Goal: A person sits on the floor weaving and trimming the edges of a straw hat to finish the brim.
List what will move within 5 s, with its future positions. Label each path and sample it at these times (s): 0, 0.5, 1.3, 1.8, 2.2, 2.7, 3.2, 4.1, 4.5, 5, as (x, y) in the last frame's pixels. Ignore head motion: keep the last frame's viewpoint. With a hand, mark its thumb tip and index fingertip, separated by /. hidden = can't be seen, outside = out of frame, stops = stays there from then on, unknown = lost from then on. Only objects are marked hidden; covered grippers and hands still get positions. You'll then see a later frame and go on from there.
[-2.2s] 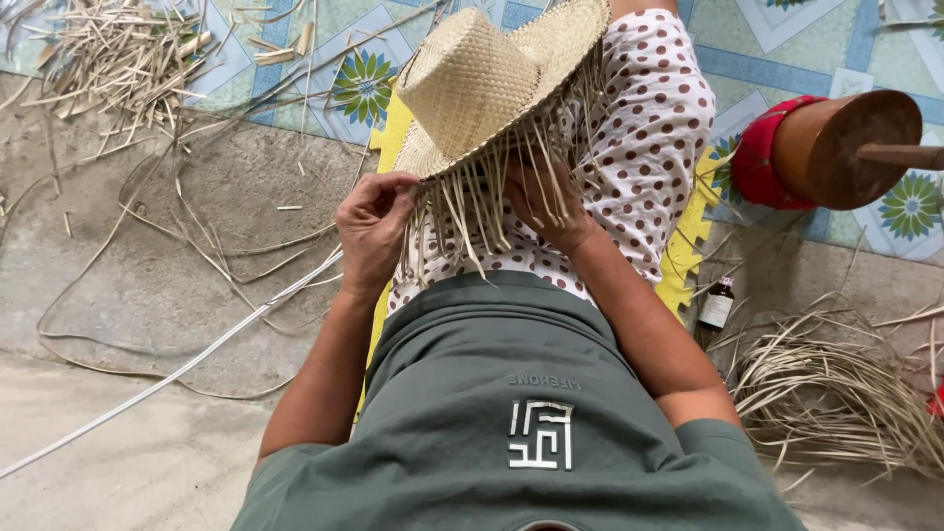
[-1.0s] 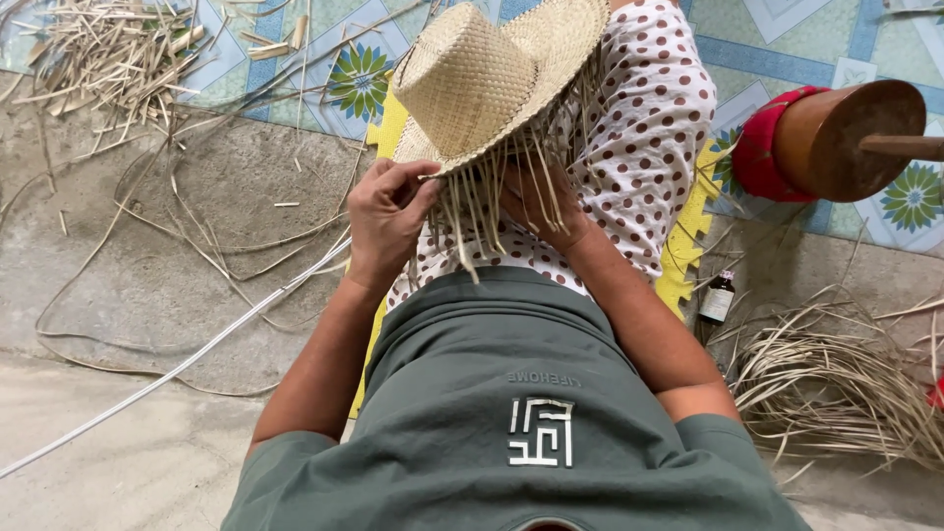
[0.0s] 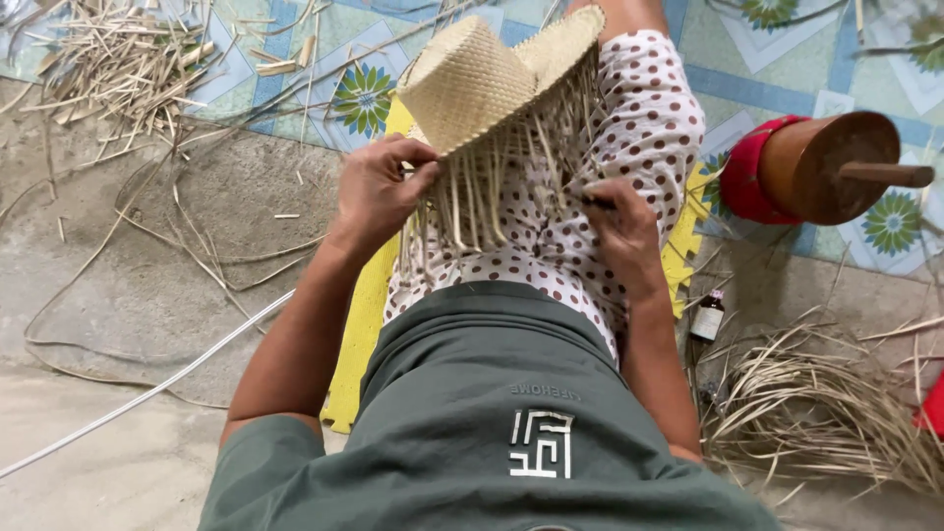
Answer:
woven straw hat: (494, 86) (526, 85) (567, 83) (650, 18) (681, 125) (635, 139) (628, 150) (504, 195) (554, 225) (560, 206)
black-handled metal weaving tool: (593, 201) (667, 197) (664, 125) (754, 146) (576, 287) (573, 206) (599, 216) (711, 148) (798, 101) (755, 98)
single thin straw strip: hidden hidden (510, 96) (478, 101) (456, 104) hidden hidden outside outside outside
left hand: (438, 170)/(442, 166) (515, 162)/(509, 161) (527, 155)/(523, 122) (636, 78)/(638, 81) (538, 136)/(540, 138) (507, 191)/(496, 172) (512, 160)/(508, 137) (468, 117)/(523, 87) (530, 114)/(584, 84) (591, 79)/(611, 30)
right hand: (583, 206)/(582, 199) (630, 185)/(638, 172) (625, 126)/(625, 130) (722, 126)/(733, 122) (559, 280)/(558, 260) (558, 219)/(554, 206) (595, 215)/(574, 203) (666, 149)/(711, 71) (760, 101)/(786, 86) (728, 84)/(768, 60)

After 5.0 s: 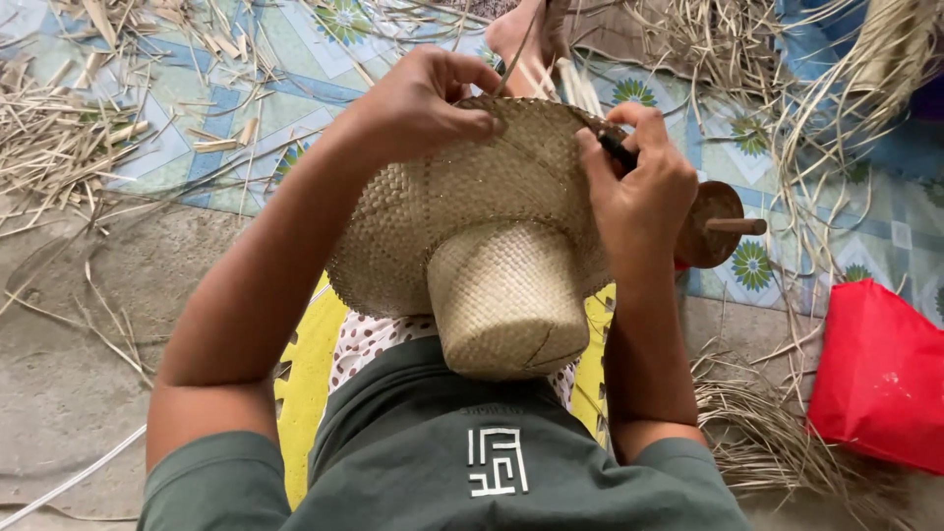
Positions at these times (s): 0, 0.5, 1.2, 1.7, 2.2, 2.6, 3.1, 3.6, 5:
woven straw hat: (484, 229) (495, 225) (502, 228) (493, 232) (500, 240) (498, 242) (499, 237) (500, 243) (502, 246)
black-handled metal weaving tool: (608, 142) (572, 150) (572, 158) (572, 160) (565, 161) (565, 156) (563, 149) (564, 156) (552, 152)
single thin straw strip: (518, 52) (521, 54) (529, 62) (529, 56) (552, 64) (546, 67) (550, 66) (550, 71) (573, 47)
left hand: (498, 131)/(508, 99) (498, 132)/(520, 100) (511, 136)/(529, 110) (508, 144)/(529, 119) (513, 145)/(532, 128) (514, 149)/(534, 126) (517, 151)/(540, 131) (511, 151)/(531, 143) (503, 92)/(518, 81)
right hand: (590, 134)/(611, 116) (590, 175)/(587, 143) (585, 189)/(586, 157) (578, 176)/(577, 154) (579, 194)/(580, 160) (584, 180)/(580, 155) (581, 171)/(577, 151) (577, 176)/(576, 158) (563, 178)/(560, 149)

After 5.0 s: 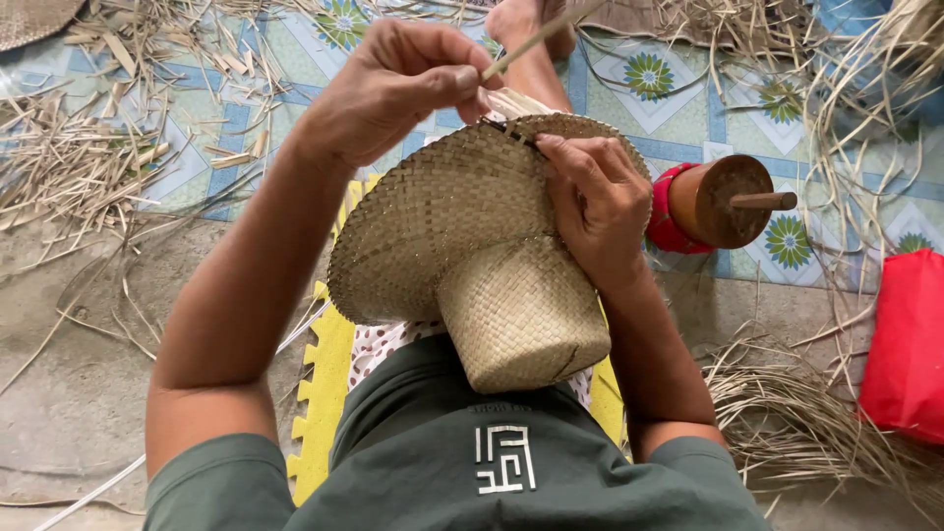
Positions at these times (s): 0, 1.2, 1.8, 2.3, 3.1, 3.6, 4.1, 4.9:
woven straw hat: (491, 243) (491, 243) (490, 244) (493, 246) (502, 250) (490, 221) (497, 245) (498, 255)
black-handled metal weaving tool: (534, 145) (525, 146) (526, 150) (526, 149) (552, 173) (621, 179) (674, 205) (549, 161)
single thin straw strip: (540, 35) (488, 118) (491, 130) (507, 140) (514, 150) (542, 139) (612, 169) hidden
left hand: (473, 88)/(488, 75) (470, 140)/(470, 126) (475, 142)/(470, 124) (493, 129)/(497, 131) (494, 134)/(496, 143) (485, 133)/(481, 130) (485, 169)/(502, 140) (496, 177)/(499, 147)
right hand: (549, 170)/(541, 141) (544, 166)/(534, 143) (541, 165)/(531, 143) (538, 166)/(528, 139) (576, 191)/(568, 166) (636, 199)/(633, 175) (678, 218)/(678, 203) (535, 172)/(527, 131)

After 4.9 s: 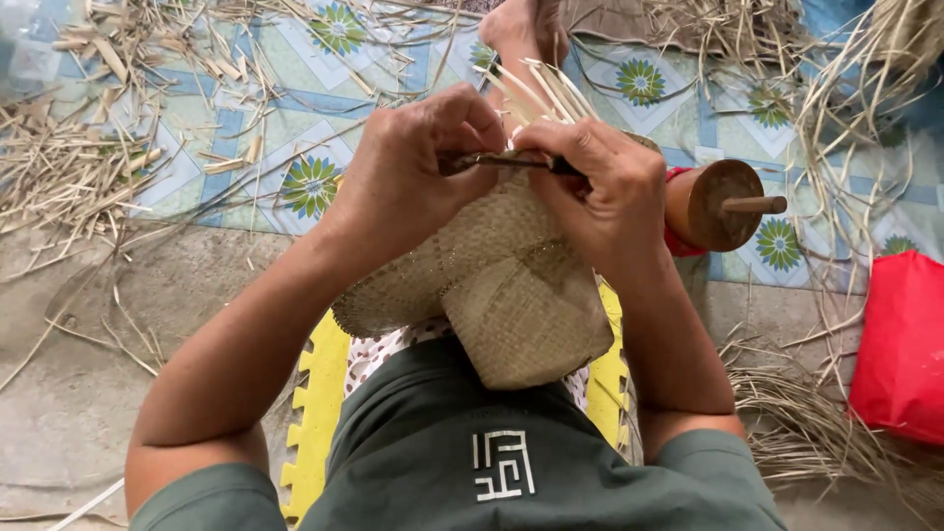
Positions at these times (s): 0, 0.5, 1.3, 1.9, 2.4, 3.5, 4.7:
black-handled metal weaving tool: (543, 164) (572, 140) (584, 170) (580, 159) (591, 150) (568, 179) (556, 183)
left hand: (490, 181)/(492, 150) (497, 177)/(497, 157) (496, 179)/(510, 149) (502, 166)/(514, 147) (497, 167)/(514, 147) (501, 165)/(516, 142) (513, 171)/(522, 153)
right hand: (528, 175)/(520, 134) (535, 158)/(528, 147) (560, 176)/(567, 163) (596, 175)/(587, 148) (615, 154)/(597, 136) (578, 197)/(568, 176) (563, 207)/(564, 180)

